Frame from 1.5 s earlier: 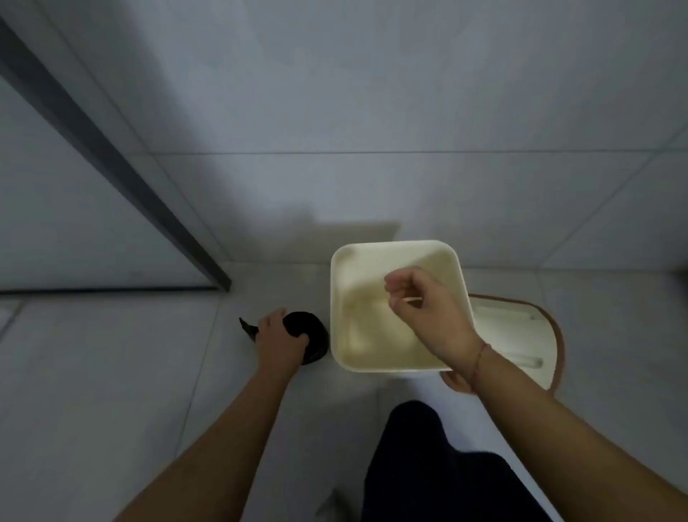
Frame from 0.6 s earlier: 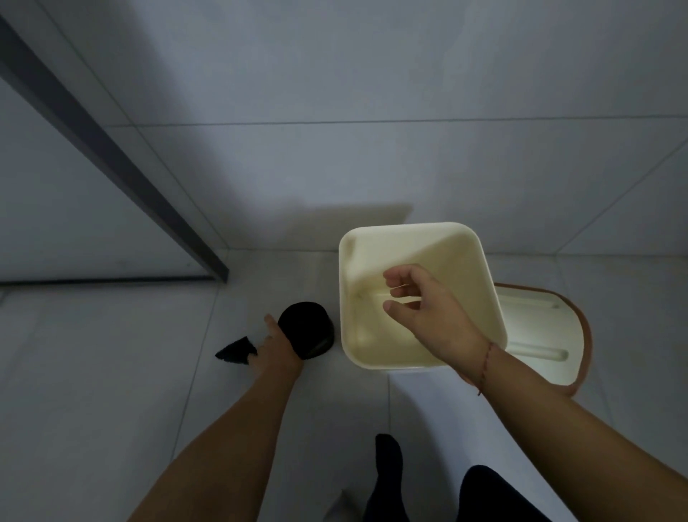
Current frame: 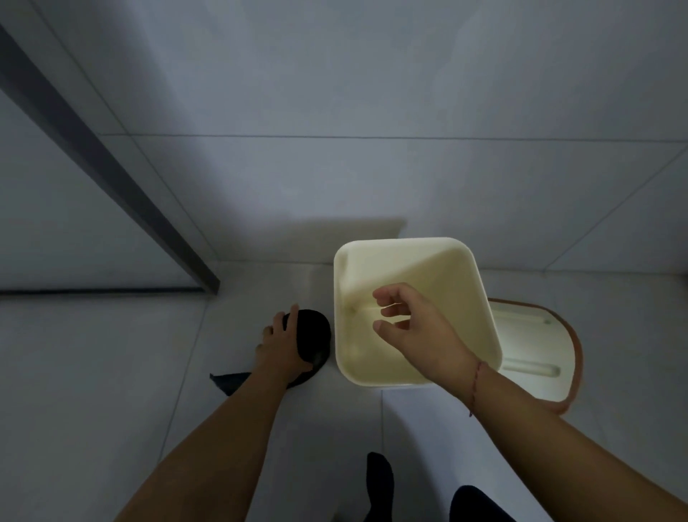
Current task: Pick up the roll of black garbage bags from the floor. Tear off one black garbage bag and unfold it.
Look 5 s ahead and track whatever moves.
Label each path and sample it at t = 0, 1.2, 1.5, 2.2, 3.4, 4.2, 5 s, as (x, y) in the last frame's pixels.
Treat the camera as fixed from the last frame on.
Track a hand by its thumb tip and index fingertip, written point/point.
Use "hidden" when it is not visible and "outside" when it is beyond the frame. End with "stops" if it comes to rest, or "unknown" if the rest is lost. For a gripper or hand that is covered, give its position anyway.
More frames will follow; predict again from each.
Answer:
roll of black garbage bags: (308, 338) (467, 199) (608, 155) (411, 184) (268, 267) (291, 358) outside
single black garbage bag: hidden (368, 340) (412, 202) (625, 160) (654, 162) (421, 256) (371, 196)
left hand: (311, 362)/(290, 305) (413, 212)/(429, 186) (377, 239)/(404, 227) (406, 204)/(387, 191) (268, 291)/(255, 273) (313, 355)/(280, 310) (423, 170)/(431, 182)
right hand: (372, 320)/(372, 294) (413, 294)/(424, 144) (485, 202)/(540, 135) (522, 192)/(458, 185) (541, 167)/(523, 181) (424, 221)/(418, 217) (542, 172)/(545, 200)

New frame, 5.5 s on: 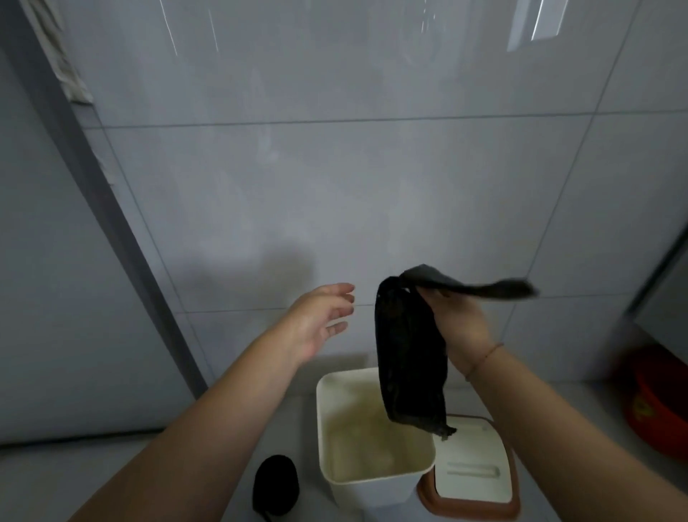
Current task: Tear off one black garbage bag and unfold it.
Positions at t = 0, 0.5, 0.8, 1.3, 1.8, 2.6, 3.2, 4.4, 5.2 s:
single black garbage bag: (411, 339) (369, 341) (376, 342) (370, 374) (378, 366) (386, 371) (390, 373) (366, 345) (376, 307)
left hand: (352, 302)/(362, 290) (365, 287)/(371, 298) (365, 275)/(361, 280) (377, 286)/(372, 289) (371, 296)/(378, 297) (378, 302)/(381, 305) (372, 307)/(372, 305) (360, 312)/(370, 319) (281, 317)/(292, 321)
right hand: (405, 272)/(407, 282) (386, 291)/(385, 306) (374, 300)/(387, 309) (385, 301)/(386, 302) (386, 302)/(386, 305) (382, 306)/(379, 308) (383, 310)/(385, 311) (388, 324)/(385, 296) (450, 307)/(442, 304)

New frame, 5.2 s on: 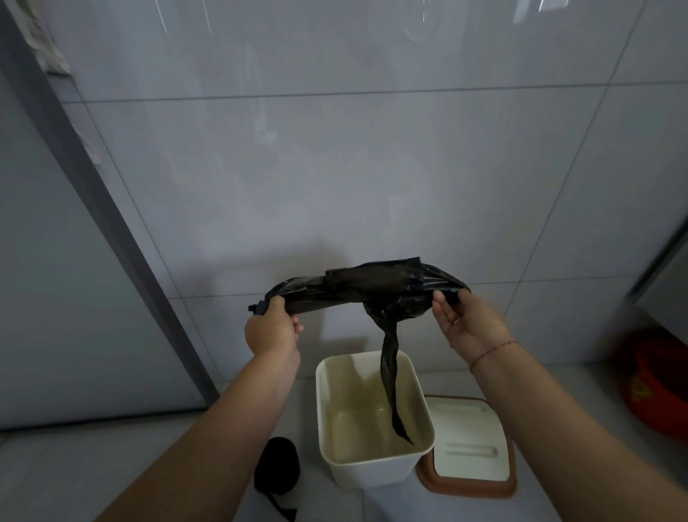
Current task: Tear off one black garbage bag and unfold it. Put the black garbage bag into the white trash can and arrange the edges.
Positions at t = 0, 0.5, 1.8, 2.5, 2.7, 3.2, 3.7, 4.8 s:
single black garbage bag: (376, 291) (369, 305) (367, 324) (373, 369) (371, 368) (369, 377) (374, 408) (366, 403)
left hand: (279, 302)/(290, 306) (270, 297)/(268, 295) (313, 328)/(321, 337) (297, 371)/(299, 359) (292, 365)/(280, 366) (290, 348)/(296, 352) (362, 369)/(351, 346) (323, 358)/(324, 350)
right hand: (452, 290)/(444, 287) (441, 307)/(437, 313) (417, 332)/(408, 325) (471, 347)/(466, 350) (466, 350)/(454, 348) (453, 359)/(454, 367) (409, 349)/(417, 364) (361, 418)/(352, 385)

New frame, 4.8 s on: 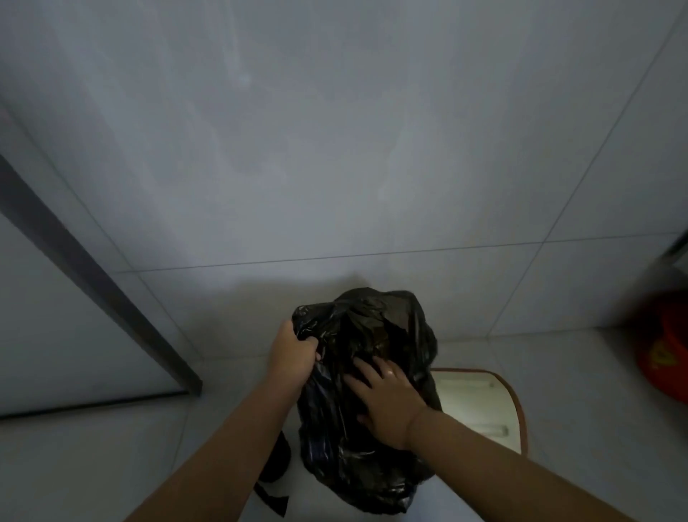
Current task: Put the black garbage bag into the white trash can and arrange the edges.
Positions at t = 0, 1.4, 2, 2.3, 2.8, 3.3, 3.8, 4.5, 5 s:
white trash can: outside outside (364, 405) (359, 409) (374, 484) (370, 479) (372, 467) (379, 470) (373, 460)
left hand: (310, 341)/(311, 331) (290, 358)/(318, 351) (304, 385)/(311, 378) (322, 380)/(304, 356) (325, 465)/(321, 411) (325, 465)/(318, 417) (296, 458)/(305, 438) (318, 503)/(318, 467) (323, 463)/(317, 433)
right hand: (357, 411)/(346, 370) (408, 351)/(412, 358) (416, 354)/(416, 356) (423, 366)/(410, 331) (432, 431)/(410, 393) (432, 433)/(417, 399) (440, 422)/(434, 410) (438, 452)/(437, 429) (435, 437)/(442, 407)

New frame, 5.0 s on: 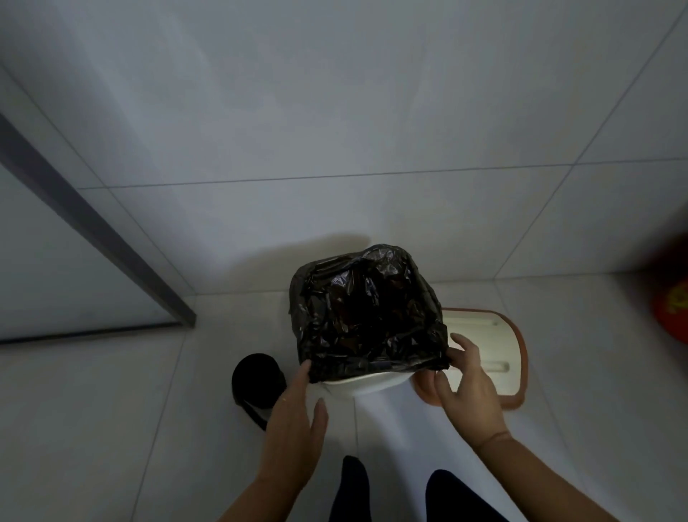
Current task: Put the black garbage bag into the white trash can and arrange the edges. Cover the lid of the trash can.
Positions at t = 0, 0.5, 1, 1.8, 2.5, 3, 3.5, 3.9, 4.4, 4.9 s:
single black garbage bag: (368, 314) (368, 307) (358, 303) (356, 318) (350, 383) (350, 383) (350, 383) (350, 383) (350, 383) (363, 387)
white trash can: (368, 380) (374, 374) (369, 367) (355, 336) (350, 393) (350, 393) (350, 393) (350, 393) (350, 393) (362, 393)
cream and brown trash can lid: (484, 357) (484, 357) (484, 357) (484, 357) (476, 349) (534, 316) (363, 290) (357, 314) (352, 311) (363, 313)
left hand: (316, 389)/(310, 361) (333, 373)/(340, 382) (319, 370)/(324, 365) (306, 323)/(281, 294) (465, 351)/(433, 345) (513, 319)/(474, 288) (297, 243)/(293, 243) (296, 275)/(296, 276) (292, 280)/(305, 289) (302, 293)/(314, 307)
right hand: (435, 367)/(445, 338) (420, 345)/(421, 351) (422, 336)/(420, 342) (418, 321)/(411, 327) (513, 331)/(530, 337) (589, 299)/(587, 304) (420, 259)/(418, 259) (418, 284)/(422, 282) (416, 279)/(410, 283) (420, 276)/(414, 286)

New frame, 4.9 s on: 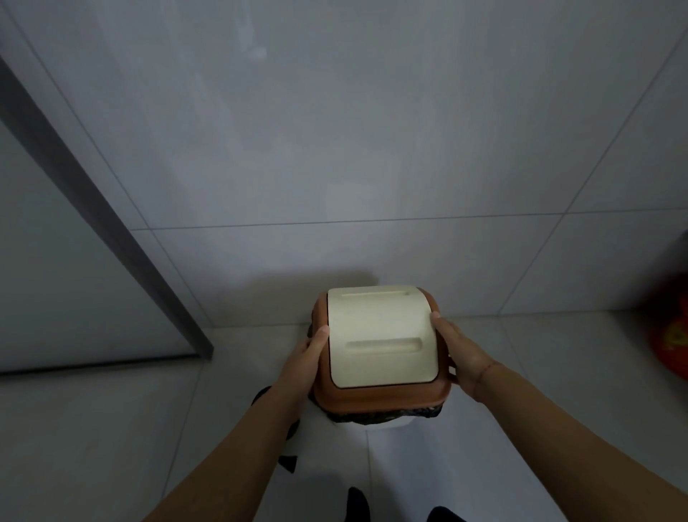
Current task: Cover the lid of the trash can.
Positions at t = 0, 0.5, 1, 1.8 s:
single black garbage bag: (382, 417) (376, 412) (383, 413) (384, 397)
white trash can: (378, 424) (379, 419) (387, 420) (379, 408)
cream and brown trash can lid: (382, 346) (383, 345) (384, 345) (382, 327)
left hand: (325, 326)/(335, 339) (335, 288)/(343, 302) (346, 300)/(329, 299) (350, 339)/(333, 315)
right hand: (432, 312)/(426, 321) (427, 286)/(407, 293) (424, 295)/(433, 293) (423, 326)/(432, 309)

